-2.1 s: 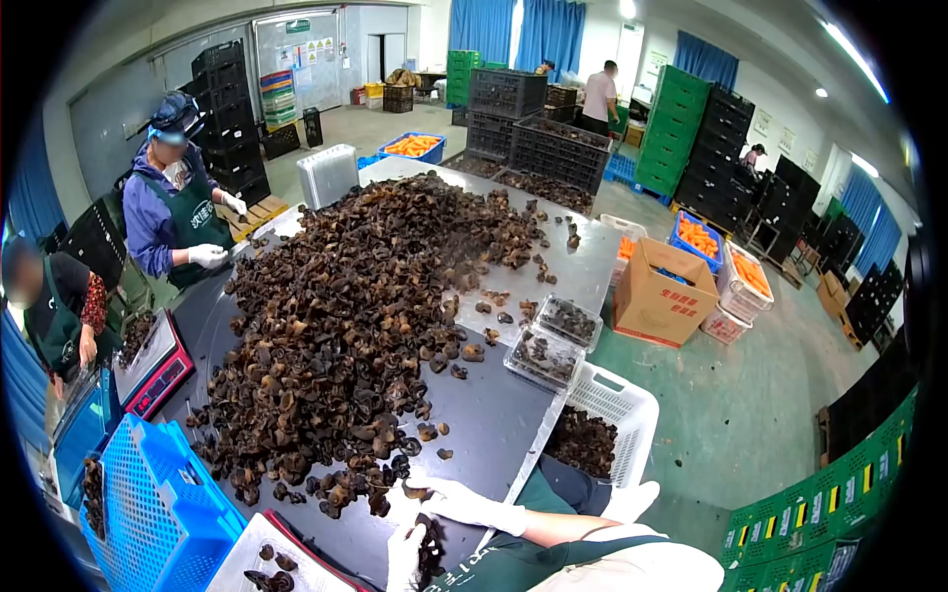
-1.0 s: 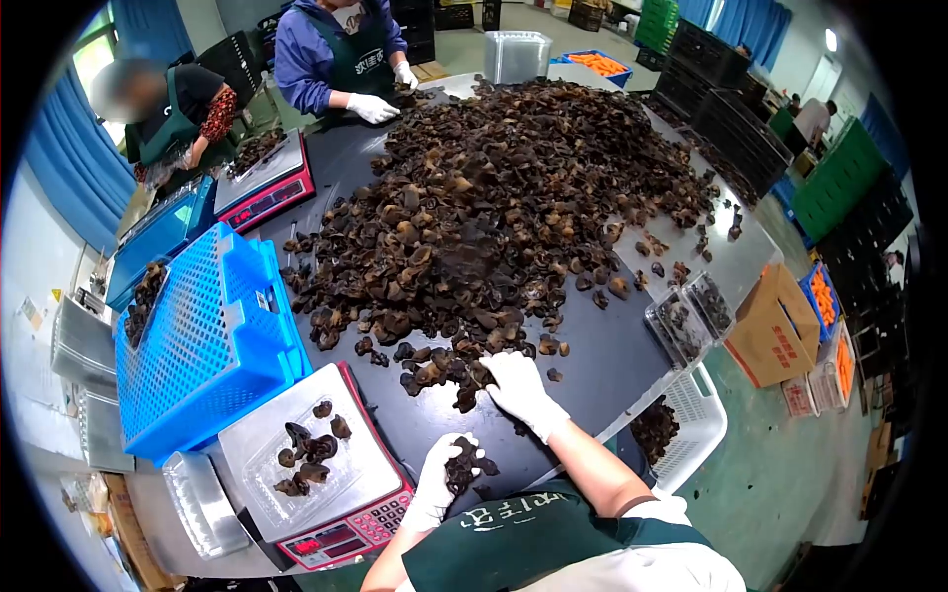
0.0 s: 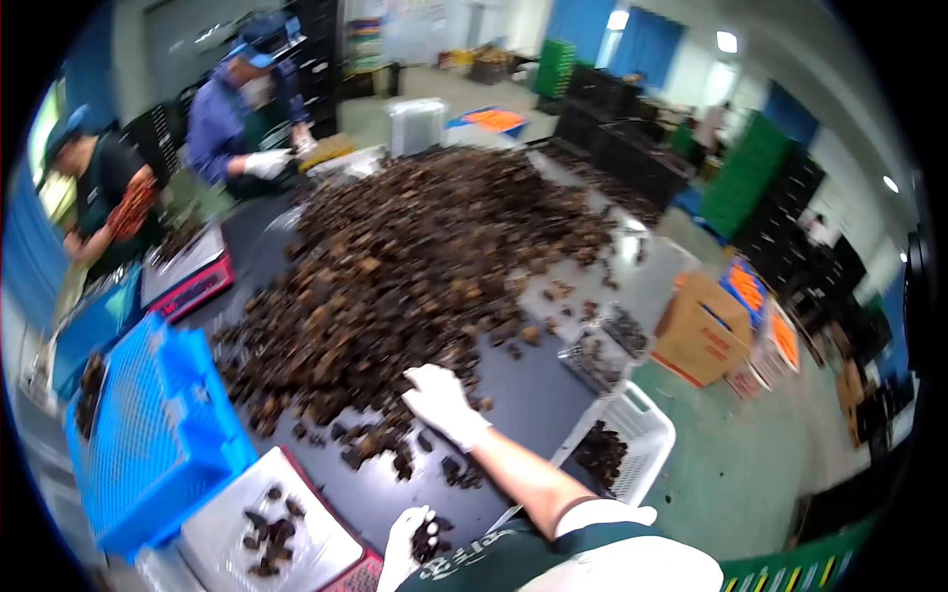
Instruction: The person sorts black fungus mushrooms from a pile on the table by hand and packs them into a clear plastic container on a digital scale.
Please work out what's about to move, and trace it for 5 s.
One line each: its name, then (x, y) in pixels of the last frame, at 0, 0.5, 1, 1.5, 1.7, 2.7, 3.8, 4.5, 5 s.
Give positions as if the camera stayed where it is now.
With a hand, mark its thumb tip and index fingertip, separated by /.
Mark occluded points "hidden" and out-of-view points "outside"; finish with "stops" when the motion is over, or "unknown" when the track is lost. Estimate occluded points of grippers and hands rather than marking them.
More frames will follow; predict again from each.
handful of black fungus: (428, 539) (430, 538) (428, 541) (411, 517) (415, 516) (273, 529) hidden hidden hidden
handful of black fungus: hidden hidden hidden hidden hidden hidden (421, 533) (408, 511) (420, 530)
left hand: (422, 515)/(427, 515) (425, 509)/(427, 519) (423, 510)/(427, 510) (421, 522)/(412, 502) (432, 519)/(411, 493) (313, 548)/(267, 515) (418, 523)/(420, 507) (418, 511)/(421, 499) (402, 512)/(418, 504)
right hand: (411, 390)/(411, 375) (439, 436)/(424, 429) (424, 518)/(406, 505) (438, 494)/(415, 477) (423, 521)/(406, 490) (421, 447)/(412, 430) (456, 447)/(450, 437) (445, 453)/(454, 447) (441, 433)/(435, 421)

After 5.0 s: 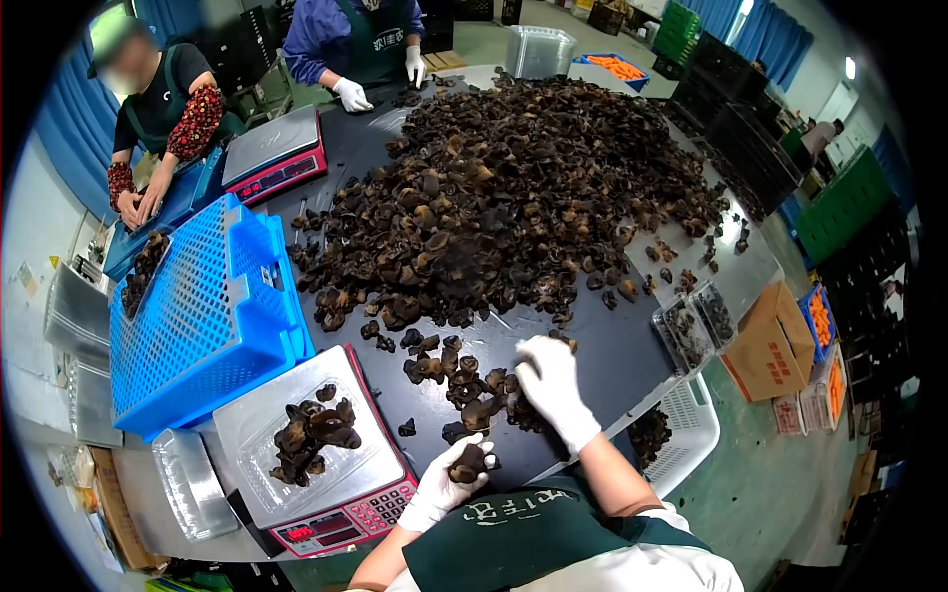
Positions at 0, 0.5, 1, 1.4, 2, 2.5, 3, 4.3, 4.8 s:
handful of black fungus: (470, 463) (467, 465) (471, 462) (306, 477) hidden hidden hidden hidden hidden
handful of black fungus: hidden hidden hidden hidden hidden hidden hidden (461, 428) (463, 449)
left hand: (457, 441)/(476, 435) (465, 444)/(473, 437) (465, 443)/(479, 431) (335, 464)/(319, 443) (333, 478)/(311, 445) (433, 503)/(426, 478) (488, 484)/(490, 454) (460, 430)/(458, 409) (458, 443)/(465, 429)
right hand: (524, 365)/(522, 351) (541, 369)/(518, 374) (471, 478)/(464, 431) (494, 421)/(483, 398) (422, 354)/(420, 329) (482, 443)/(464, 421) (541, 390)/(532, 376) (546, 365)/(549, 340) (467, 420)/(467, 414)

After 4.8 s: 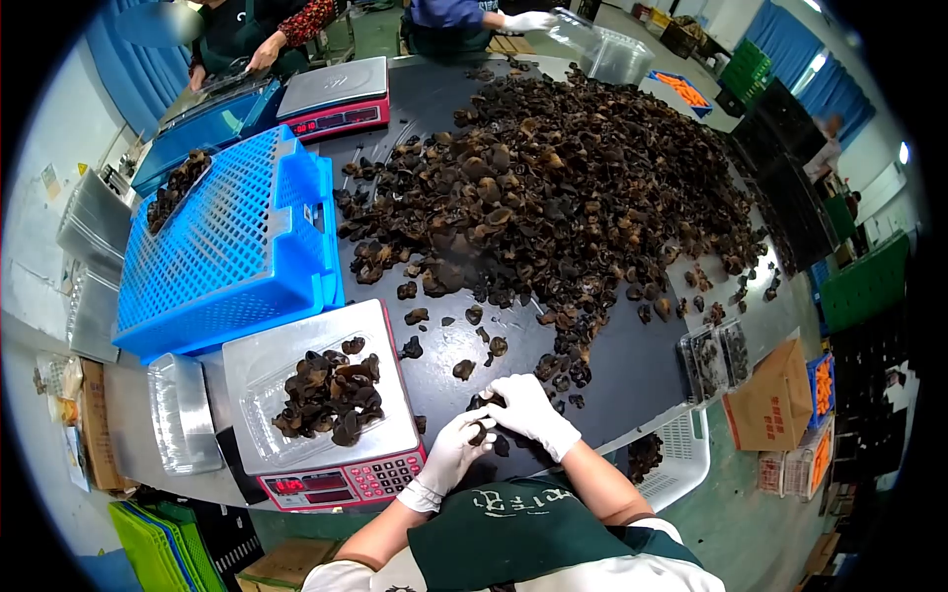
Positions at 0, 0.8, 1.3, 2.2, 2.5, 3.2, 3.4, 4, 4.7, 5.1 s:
handful of black fungus: (480, 431) (486, 429) (475, 445) (480, 441) (483, 456) (466, 436) (463, 446) (288, 398) hidden hidden
left hand: (477, 424)/(486, 410) (484, 422)/(488, 416) (476, 420)/(483, 425) (473, 424)/(488, 417) (482, 436)/(499, 429) (455, 412)/(479, 399) (458, 423)/(474, 405) (292, 407)/(275, 379) (306, 444)/(276, 403) (339, 419)/(304, 360)
right hand: (490, 402)/(490, 396) (511, 415)/(504, 403) (538, 341)/(537, 332) (468, 316)/(459, 299) (427, 317)/(413, 305) (473, 429)/(461, 410) (473, 440)/(457, 419) (361, 407)/(341, 382) (639, 427)/(649, 424) (599, 419)/(602, 411)

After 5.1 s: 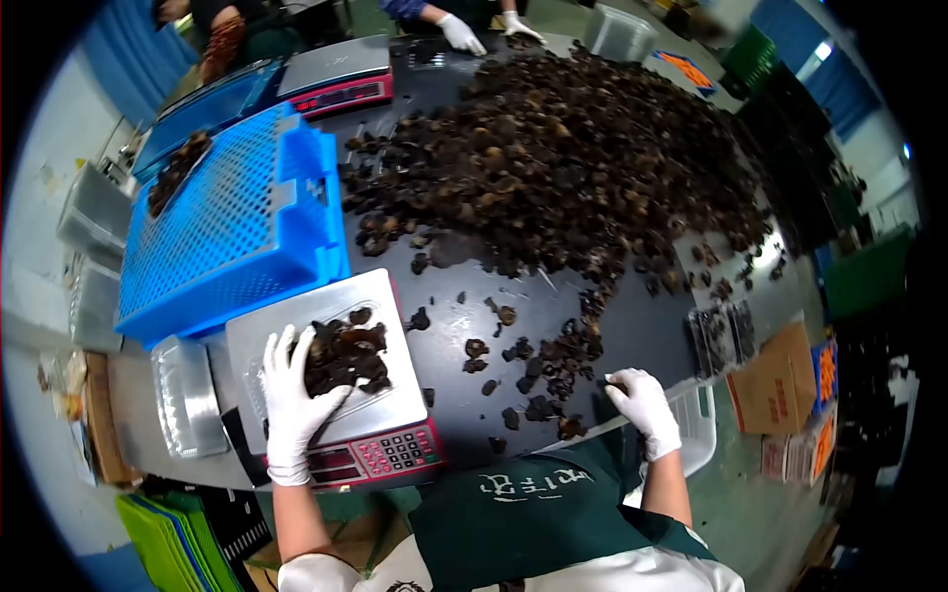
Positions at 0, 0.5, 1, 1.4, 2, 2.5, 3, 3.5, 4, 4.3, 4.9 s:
handful of black fungus: hidden hidden hidden hidden hidden (510, 408) (490, 414) (498, 414) (499, 407) (475, 403) (498, 406)
left hand: (346, 393)/(310, 332) (392, 412)/(337, 347) (560, 382)/(570, 362) (532, 388)/(534, 385) (534, 393)/(544, 380) (504, 404)/(514, 388) (491, 394)/(501, 398) (496, 400)/(503, 394) (493, 400)/(498, 391) (485, 398)/(487, 383) (507, 406)/(508, 386)
right hand: (610, 390)/(612, 383) (560, 391)/(571, 391) (620, 378)/(619, 385) (615, 372)/(603, 371) (559, 356)/(559, 350) (575, 358)/(584, 343) (572, 347)/(573, 339) (552, 352)/(544, 366) (512, 399)/(508, 392) (586, 351)/(599, 335) (523, 406)/(516, 405)

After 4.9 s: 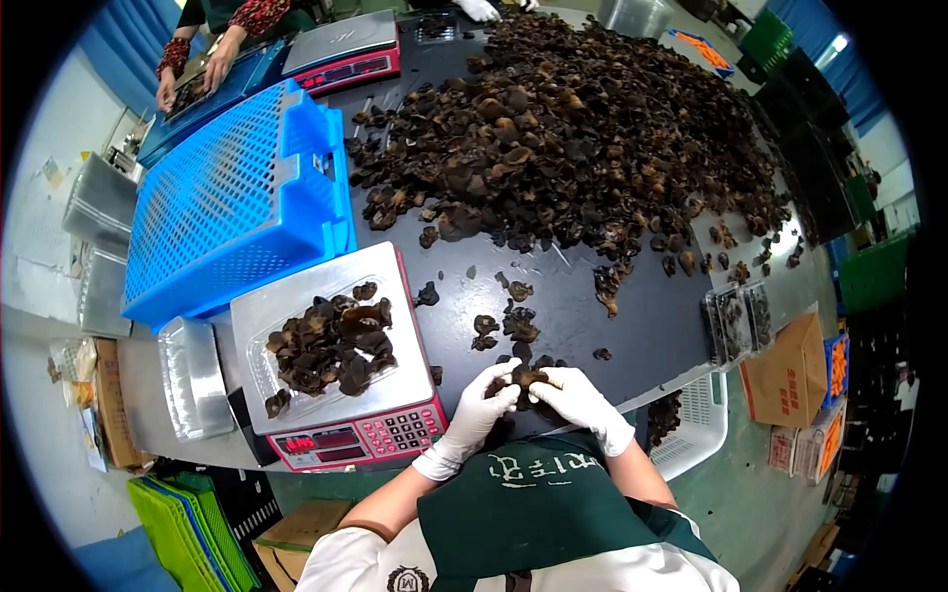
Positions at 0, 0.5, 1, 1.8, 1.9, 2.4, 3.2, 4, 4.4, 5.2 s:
handful of black fungus: (507, 386) (456, 392) (280, 361) hidden hidden hidden hidden hidden hidden hidden
piece of black fungus: hidden hidden hidden (304, 387) (333, 386) hidden hidden hidden hidden hidden
handful of black fungus: hidden hidden hidden hidden hidden hidden (487, 330) (487, 330) (486, 325) (527, 377)
left hand: (516, 386)/(517, 365) (466, 400)/(463, 384) (287, 381)/(275, 349) (280, 412)/(263, 396) (277, 414)/(260, 398) (243, 404)/(227, 392) (351, 376)/(309, 292) (513, 432)/(518, 399) (503, 346)/(498, 308) (515, 371)/(525, 357)
right hand: (533, 387)/(526, 385) (511, 372)/(500, 345) (353, 348)/(325, 325) (323, 386)/(322, 379) (357, 377)/(362, 373) (684, 372)/(691, 373) (531, 414)/(532, 370) (580, 351)/(581, 338) (563, 340)/(556, 329) (562, 375)/(548, 345)

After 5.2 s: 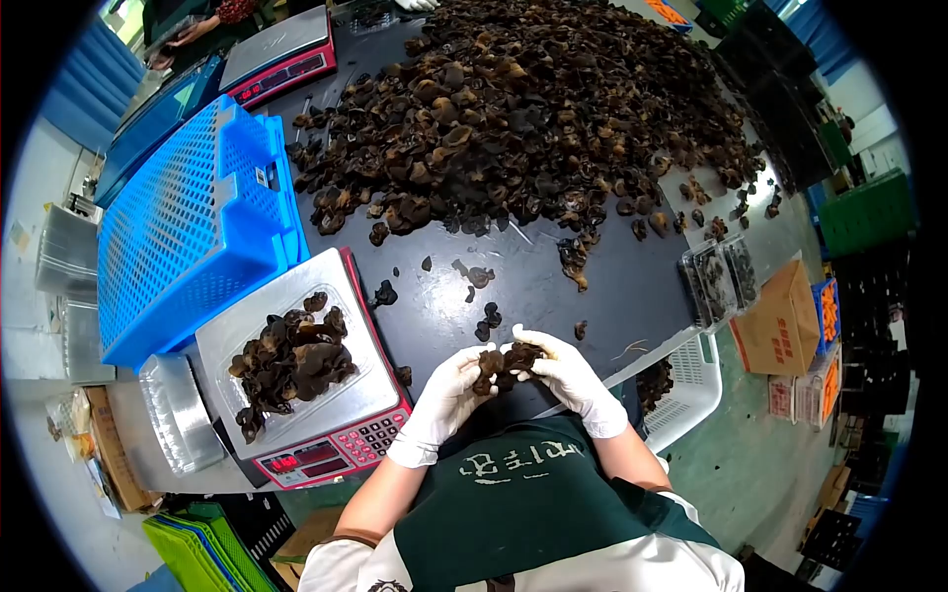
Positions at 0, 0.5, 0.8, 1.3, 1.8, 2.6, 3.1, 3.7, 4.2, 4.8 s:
clear plastic container: (290, 360) (290, 360) (290, 360) (290, 360) (290, 360) (290, 360) (290, 360) (282, 372) (271, 375) (281, 359)
handful of black fungus: (496, 369) (482, 382) (489, 388) (337, 392) hidden hidden hidden hidden hidden hidden
left hand: (480, 366)/(490, 349) (467, 367)/(486, 355) (474, 369)/(497, 364) (343, 397)/(329, 371) (297, 401)/(242, 365) (296, 431)/(253, 395) (324, 441)/(305, 425) (224, 416)/(205, 391) (271, 427)/(208, 373) (297, 417)/(237, 337)
right hand: (531, 363)/(513, 332) (537, 336)/(539, 308) (506, 366)/(518, 316) (485, 378)/(474, 342) (463, 353)/(455, 335) (381, 309)/(377, 300) (291, 393)/(266, 377) (347, 359)/(321, 328) (370, 341)/(350, 313) (299, 395)/(261, 340)

